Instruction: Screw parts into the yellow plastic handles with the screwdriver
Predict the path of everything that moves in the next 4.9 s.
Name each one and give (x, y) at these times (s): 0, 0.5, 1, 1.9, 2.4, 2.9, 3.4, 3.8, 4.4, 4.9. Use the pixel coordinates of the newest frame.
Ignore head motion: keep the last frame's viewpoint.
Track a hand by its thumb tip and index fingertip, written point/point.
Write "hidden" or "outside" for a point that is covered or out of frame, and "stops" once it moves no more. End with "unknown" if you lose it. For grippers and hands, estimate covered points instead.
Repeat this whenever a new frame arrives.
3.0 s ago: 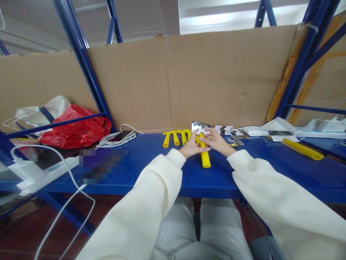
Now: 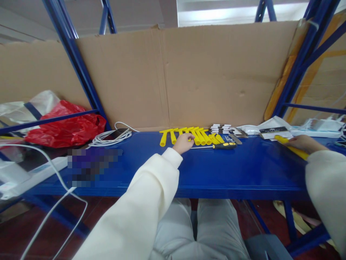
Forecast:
yellow T-shaped plastic handle: (164, 138) (164, 137) (172, 131) (194, 138) (190, 138) stops
left hand: (192, 140)/(197, 138) (171, 142)/(165, 135) (174, 136)/(173, 126) (192, 143)/(197, 133) (190, 141)/(196, 134) stops
right hand: (284, 142)/(286, 144) (264, 118)/(261, 116) (207, 126)/(206, 125) (201, 133)/(199, 131) (218, 130)/(214, 130) (232, 140)/(239, 137) stops

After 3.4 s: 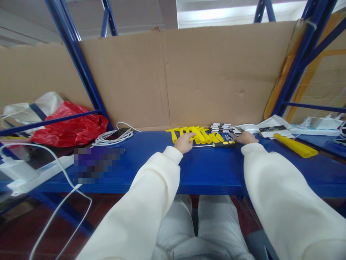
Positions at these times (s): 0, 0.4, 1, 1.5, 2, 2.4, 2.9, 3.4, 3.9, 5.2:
flat metal scraper blade: hidden (233, 135) (232, 132) (231, 130) (200, 135) (201, 135) (202, 135) (202, 135) (202, 135) (209, 138)
left hand: (190, 141)/(197, 135) (190, 141)/(197, 135) (190, 141)/(197, 135) (191, 141)/(196, 135) (191, 141)/(197, 135) (192, 142)/(198, 136) (193, 141)/(199, 137) (194, 142)/(201, 137) (194, 142)/(201, 137) (196, 142)/(206, 137)

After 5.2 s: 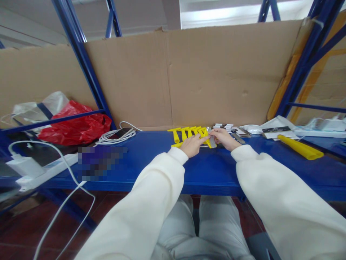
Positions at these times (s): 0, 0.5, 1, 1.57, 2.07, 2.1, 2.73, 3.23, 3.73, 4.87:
small yellow plastic clamp plate: hidden (220, 137) (216, 136) (215, 133) (218, 131) (217, 131) (210, 130) (203, 136) (203, 137) (206, 138)
left hand: (199, 142)/(209, 137) (196, 142)/(204, 136) (197, 142)/(205, 136) (198, 143)/(205, 137) (197, 143)/(204, 137) (197, 143)/(204, 137) (197, 142)/(203, 134) (197, 143)/(200, 132) (197, 142)/(200, 131) (197, 143)/(203, 137)
right hand: (204, 132)/(211, 136) (223, 137)/(221, 138) (217, 137)/(213, 134) (214, 130)/(211, 133) (218, 128)/(216, 127) (217, 128)/(216, 128) (206, 127)/(208, 129) (199, 134)/(206, 137) (199, 135)/(208, 136) (228, 138)/(229, 140)

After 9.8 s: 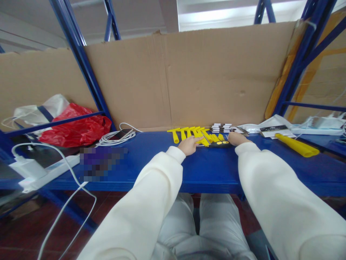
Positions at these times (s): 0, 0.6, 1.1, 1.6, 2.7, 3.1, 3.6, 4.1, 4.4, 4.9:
yellow T-shaped plastic handle: (195, 142) (195, 142) (197, 144) (196, 143) (194, 141) (193, 141) (188, 136) (182, 138) (184, 142) (185, 144)
flat metal scraper blade: (207, 136) (208, 139) hidden hidden hidden hidden hidden (183, 118) (187, 124) (190, 126)
small yellow plastic clamp plate: (204, 139) (205, 141) (207, 144) (206, 143) (201, 137) (200, 137) (196, 133) (182, 122) (186, 127) (189, 129)
small silver screw: hidden (219, 129) (205, 135) (204, 136) hidden hidden hidden hidden hidden hidden
left hand: (197, 144)/(202, 138) (198, 144)/(203, 139) (200, 146)/(206, 141) (198, 145)/(204, 141) (195, 142)/(198, 132) (193, 142)/(198, 132) (193, 136)/(196, 129) (187, 127)/(185, 128) (191, 133)/(188, 132) (193, 135)/(190, 133)
right hand: (229, 138)/(227, 137) (218, 129)/(215, 131) (206, 135)/(204, 136) (206, 137)/(201, 136) (201, 137)/(209, 137) (199, 136)/(207, 137) (211, 127)/(215, 131) (234, 137)/(236, 139) (234, 138)/(234, 140) (234, 139)/(233, 140)

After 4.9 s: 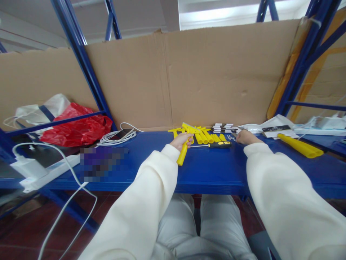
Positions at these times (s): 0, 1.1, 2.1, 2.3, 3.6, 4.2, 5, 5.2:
flat metal scraper blade: (191, 126) (195, 126) (198, 128) (198, 127) hidden hidden hidden hidden
small yellow plastic clamp plate: (190, 129) (194, 130) (197, 132) (197, 132) (185, 130) stops
black and yellow screwdriver: (216, 145) (216, 145) (216, 145) (216, 145) (217, 130) (240, 123) (242, 121) (241, 120)
left hand: (194, 135)/(191, 133) (197, 137)/(194, 135) (200, 140)/(199, 137) (202, 139)/(199, 137) (190, 134)/(187, 132) (190, 136)/(188, 134) stops
right hand: (236, 139)/(234, 141) (204, 133)/(209, 134) (199, 135)/(206, 135) (199, 134)/(206, 132) (217, 126)/(224, 128) (249, 108)/(255, 114) (254, 111)/(258, 116) (254, 111)/(258, 115)

